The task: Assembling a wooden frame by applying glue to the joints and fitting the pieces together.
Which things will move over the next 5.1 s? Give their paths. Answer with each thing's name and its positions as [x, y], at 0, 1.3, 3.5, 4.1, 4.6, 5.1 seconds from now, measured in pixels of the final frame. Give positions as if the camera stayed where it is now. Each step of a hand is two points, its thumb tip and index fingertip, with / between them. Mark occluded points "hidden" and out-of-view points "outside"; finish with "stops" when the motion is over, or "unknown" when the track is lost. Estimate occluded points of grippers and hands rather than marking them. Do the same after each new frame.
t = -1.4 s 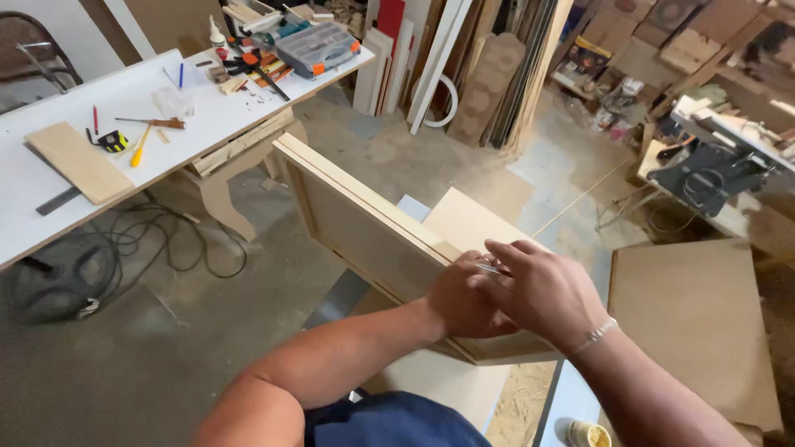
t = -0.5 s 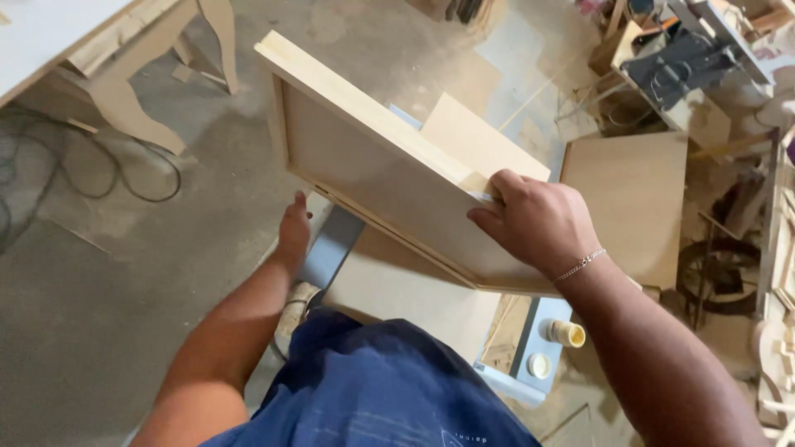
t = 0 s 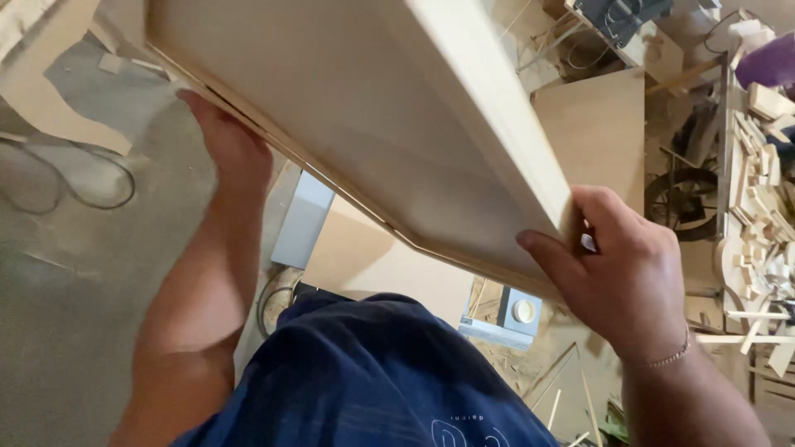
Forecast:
shallow hinged wooden frame with panels: [373, 130] [435, 245] hidden hidden [578, 321] [583, 373]
small knife with teal handle: hidden hidden [563, 307] [557, 291] [597, 311] outside
left hand: [182, 98]/[225, 54] [265, 51]/[285, 80] unknown
right hand: [524, 240]/[574, 228] [437, 367]/[439, 359] [557, 291]/[549, 285] [559, 293]/[550, 286] [595, 305]/[591, 293] outside

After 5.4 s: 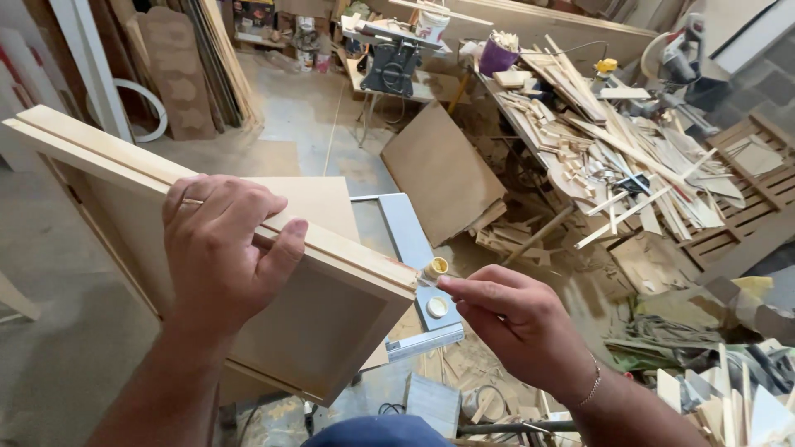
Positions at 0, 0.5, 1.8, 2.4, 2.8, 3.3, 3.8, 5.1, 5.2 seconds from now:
shallow hinged wooden frame with panels: [236, 286] [218, 296] [210, 299] [208, 300] stops
small knife with teal handle: [440, 286] [430, 291] [428, 298] [423, 308] [426, 303] [428, 299] [429, 294] [418, 307] [422, 307]
left hand: [297, 219]/[279, 218] [292, 227]/[271, 226] [284, 235]/[265, 231] [282, 236]/[262, 232] [281, 237]/[261, 232] [280, 237]/[260, 232] stops
right hand: [461, 304]/[440, 283] [456, 313]/[430, 293] [460, 312]/[431, 299] [453, 318]/[422, 308] [454, 312]/[423, 304] [453, 310]/[424, 299] [458, 311]/[426, 295] [449, 318]/[415, 306] [451, 317]/[418, 305]

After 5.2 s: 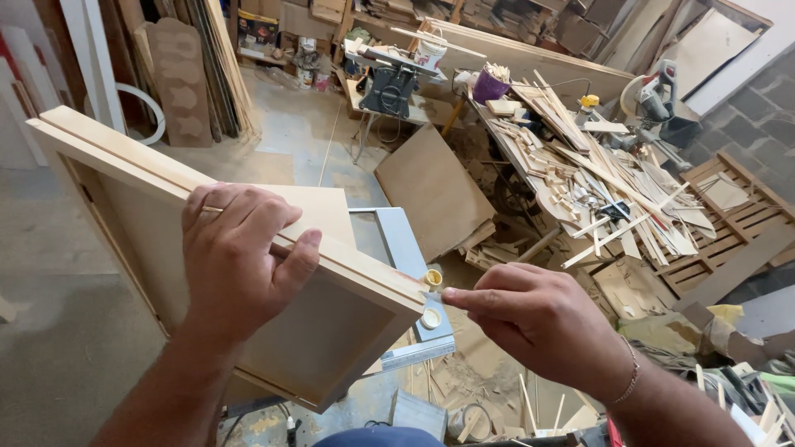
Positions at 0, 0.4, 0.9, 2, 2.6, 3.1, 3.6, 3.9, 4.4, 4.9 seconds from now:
shallow hinged wooden frame with panels: [242, 286] [244, 283] [245, 282] [245, 280] [252, 283] [299, 307] [262, 284] [267, 261] [285, 254] [208, 311]
small knife with teal handle: [442, 297] [447, 292] [446, 290] [449, 291] [446, 290] [464, 223] [376, 240] [399, 241] hidden hidden
left hand: [311, 230]/[292, 227] [313, 230]/[295, 223] [314, 229]/[295, 224] [313, 231]/[294, 225] [315, 233]/[296, 226] [327, 229]/[307, 224] [112, 237]/[90, 194] [126, 255]/[166, 261] [198, 234]/[157, 196] [245, 318]/[197, 279]
right hand: [468, 307]/[440, 294] [470, 306]/[443, 294] [471, 302]/[444, 294] [473, 304]/[445, 291] [471, 303]/[444, 290] [463, 245]/[435, 221] [365, 274]/[365, 235] [379, 276]/[393, 246] [419, 367]/[428, 359] [335, 406]/[339, 400]

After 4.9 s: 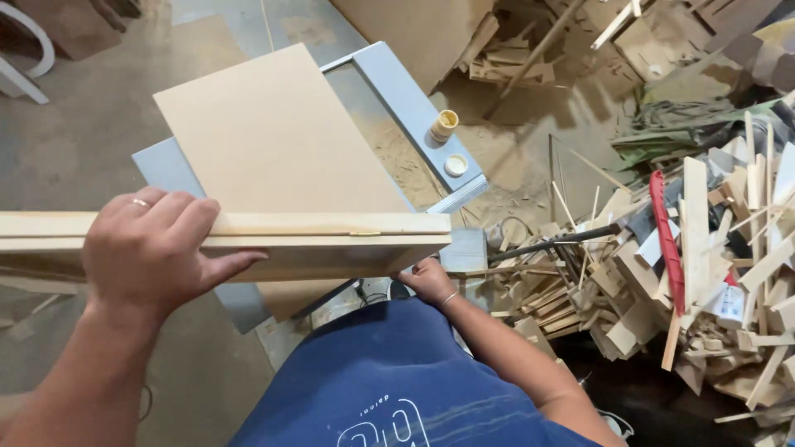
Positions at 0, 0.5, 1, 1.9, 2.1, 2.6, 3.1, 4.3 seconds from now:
shallow hinged wooden frame with panels: [230, 246] [241, 249] [333, 204] [346, 205] [319, 204] [329, 218] [330, 216] [316, 209]
small knife with teal handle: hidden hidden [477, 130] [466, 118] [468, 117] [462, 120] stops
left hand: [271, 255]/[194, 234] [284, 250]/[224, 223] [391, 218]/[352, 207] [392, 213]/[362, 206] [401, 204]/[364, 204] [397, 215]/[363, 212] [399, 212]/[364, 212] [401, 202]/[362, 205]
right hand: [392, 272]/[393, 266] [433, 257]/[428, 242] [483, 132]/[475, 133] [471, 123]/[464, 124] [480, 124]/[467, 119] [468, 122]/[456, 119] [471, 128]/[456, 121] [471, 120]/[458, 117]

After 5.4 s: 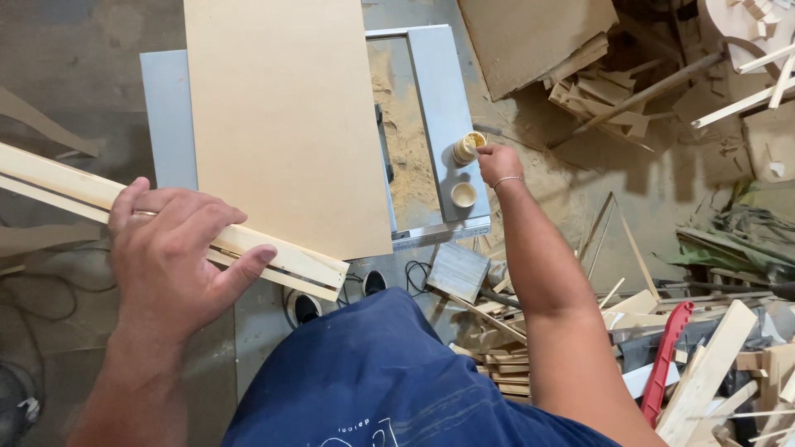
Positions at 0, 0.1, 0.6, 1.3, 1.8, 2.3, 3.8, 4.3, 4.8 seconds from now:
shallow hinged wooden frame with panels: [149, 219] [149, 219] [127, 211] [120, 214] [126, 216] [124, 217] [120, 223] stops
small knife with teal handle: [478, 150] [478, 150] [475, 159] [374, 255] [377, 255] [366, 262] [362, 264] [357, 275] [354, 275]
left hand: [270, 246]/[239, 224] [269, 246]/[239, 224] [268, 246]/[237, 223] [280, 234]/[238, 213] [284, 230]/[237, 209] [280, 227]/[237, 206] [280, 232]/[234, 212] [277, 235]/[233, 214] [277, 238]/[233, 215]
right hand: [486, 161]/[474, 152] [486, 161]/[473, 151] [473, 156]/[464, 141] [399, 272]/[372, 259] [401, 267]/[375, 252] [396, 268]/[361, 263] [392, 279]/[358, 272] [388, 287]/[352, 278] [384, 286]/[351, 277]

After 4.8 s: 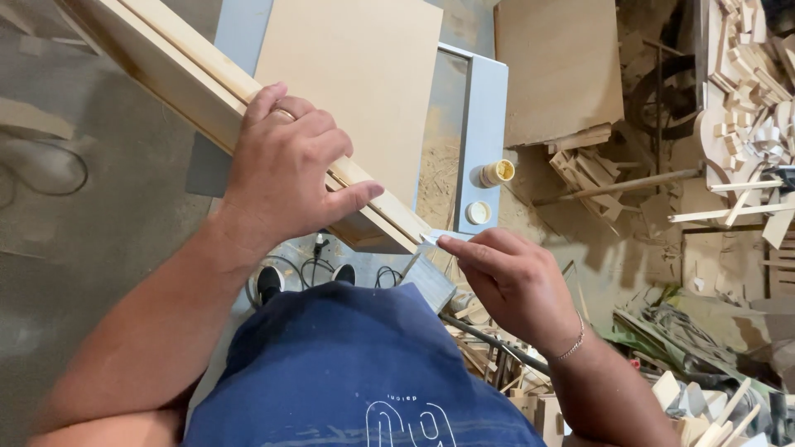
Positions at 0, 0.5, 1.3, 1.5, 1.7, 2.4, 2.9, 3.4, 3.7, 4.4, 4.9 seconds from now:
shallow hinged wooden frame with panels: [245, 123] [244, 121] [238, 113] stops
small knife with teal handle: [440, 242] [443, 242] [441, 239] [438, 242] [439, 240] [442, 238] [441, 236] [429, 251] [434, 259] [439, 232] [437, 231]
right hand: [460, 260]/[442, 242] [464, 260]/[445, 243] [466, 254]/[443, 239] [463, 254]/[440, 243] [463, 252]/[440, 241] [463, 253]/[443, 238] [462, 254]/[444, 238] [437, 265]/[427, 248] [437, 266]/[428, 245] [452, 251]/[439, 232] [454, 249]/[439, 232]

